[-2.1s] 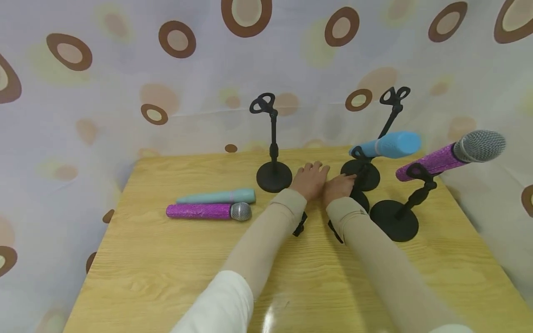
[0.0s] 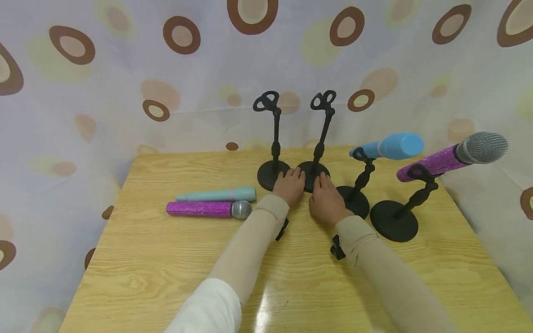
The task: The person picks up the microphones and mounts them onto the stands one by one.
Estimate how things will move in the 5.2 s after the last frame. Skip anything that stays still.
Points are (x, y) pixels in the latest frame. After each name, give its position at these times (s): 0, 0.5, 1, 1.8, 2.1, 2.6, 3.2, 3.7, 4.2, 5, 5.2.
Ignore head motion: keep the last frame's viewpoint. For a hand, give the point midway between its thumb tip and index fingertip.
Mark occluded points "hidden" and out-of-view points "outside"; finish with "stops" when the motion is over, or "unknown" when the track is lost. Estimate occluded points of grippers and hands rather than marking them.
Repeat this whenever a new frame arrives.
black microphone stand: (276, 149) (276, 149) (277, 149) (280, 166) (282, 175) (284, 191) (286, 218) (287, 218) (285, 224) stops
left hand: (307, 178) (283, 187) (280, 183) (283, 198) (285, 208) (283, 223) (280, 247) (279, 244) (276, 248) (238, 215) (230, 208)
right hand: (319, 186) (289, 183) (285, 184) (289, 203) (290, 213) (287, 230) (292, 258) (289, 238) (287, 247) stops

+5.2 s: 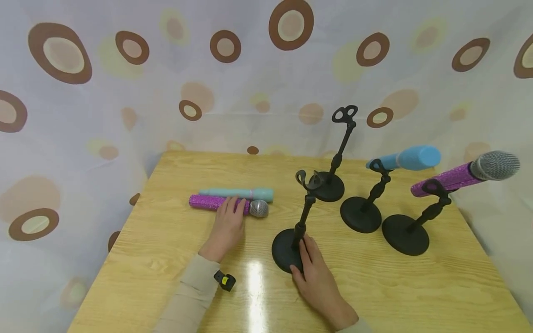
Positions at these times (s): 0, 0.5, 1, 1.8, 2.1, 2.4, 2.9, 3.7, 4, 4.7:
glittery purple microphone with silver head: (229, 204) (230, 216) (231, 233) (240, 219) (243, 215) (250, 206) (264, 184) (300, 150) (320, 163) (317, 172)
left hand: (250, 205) (244, 212) (248, 233) (259, 220) (261, 215) (266, 205) (280, 184) (312, 149) (332, 156) (325, 174)

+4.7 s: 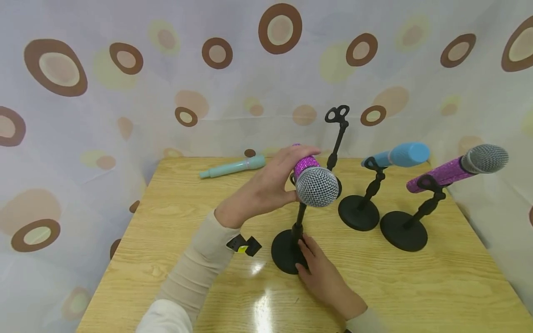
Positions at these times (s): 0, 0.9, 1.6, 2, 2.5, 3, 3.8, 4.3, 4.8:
glittery purple microphone with silver head: (309, 173) (313, 169) (309, 171) (312, 182) (316, 184) (315, 180) stops
left hand: (318, 174) (317, 179) (314, 182) (317, 185) (322, 187) (323, 187) (322, 182) (323, 181) (308, 184)
right hand: (303, 246) (314, 177) (317, 180) (325, 189) (321, 190) (317, 184) (311, 203) (302, 228) (302, 244)

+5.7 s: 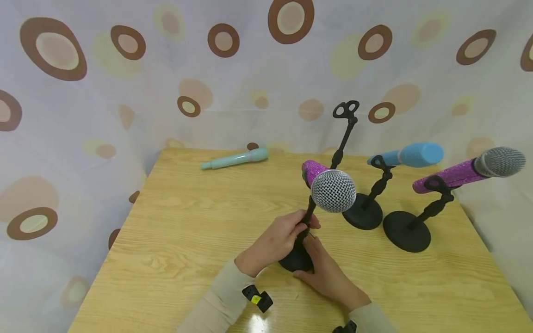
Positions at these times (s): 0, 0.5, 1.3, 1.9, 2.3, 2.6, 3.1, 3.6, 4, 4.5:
glittery purple microphone with silver head: (320, 179) (321, 179) (320, 182) (319, 189) (319, 192) (318, 192) (318, 198) (317, 199) stops

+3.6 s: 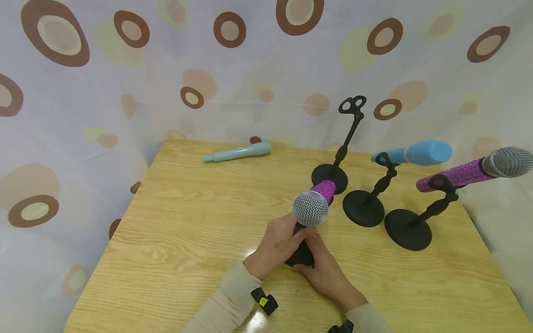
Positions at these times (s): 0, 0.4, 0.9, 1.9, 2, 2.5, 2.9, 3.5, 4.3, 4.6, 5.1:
glittery purple microphone with silver head: (320, 195) (320, 197) (319, 198) (317, 200) (317, 201) (316, 202) (315, 200) (315, 201) (315, 202) (315, 201) (309, 188)
right hand: (302, 243) (302, 242) (302, 242) (303, 242) (303, 243) (304, 244) (303, 245) (303, 243) (306, 253) (308, 251) (310, 240)

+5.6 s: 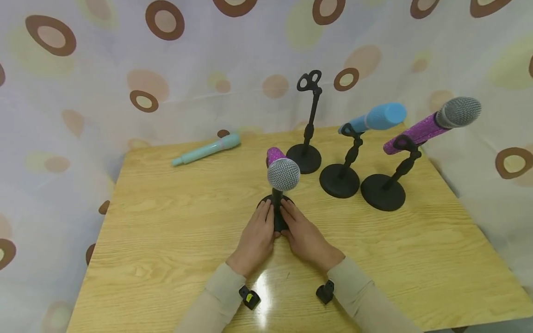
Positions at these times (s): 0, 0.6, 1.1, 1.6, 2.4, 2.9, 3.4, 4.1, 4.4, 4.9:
black microphone stand: (277, 199) (297, 183) (301, 178) (290, 171) (271, 154) (267, 147) (266, 139) (267, 133) stops
glittery purple microphone with silver head: (279, 164) (304, 152) (310, 146) (295, 138) (274, 125) (270, 119) (269, 112) (269, 102) (269, 99) (267, 97)
left hand: (281, 216) (298, 205) (301, 199) (292, 193) (273, 177) (269, 168) (267, 161) (266, 155) (267, 153) (290, 163)
right hand: (289, 216) (304, 206) (307, 200) (298, 192) (280, 178) (276, 171) (274, 164) (277, 162) (282, 165) (308, 160)

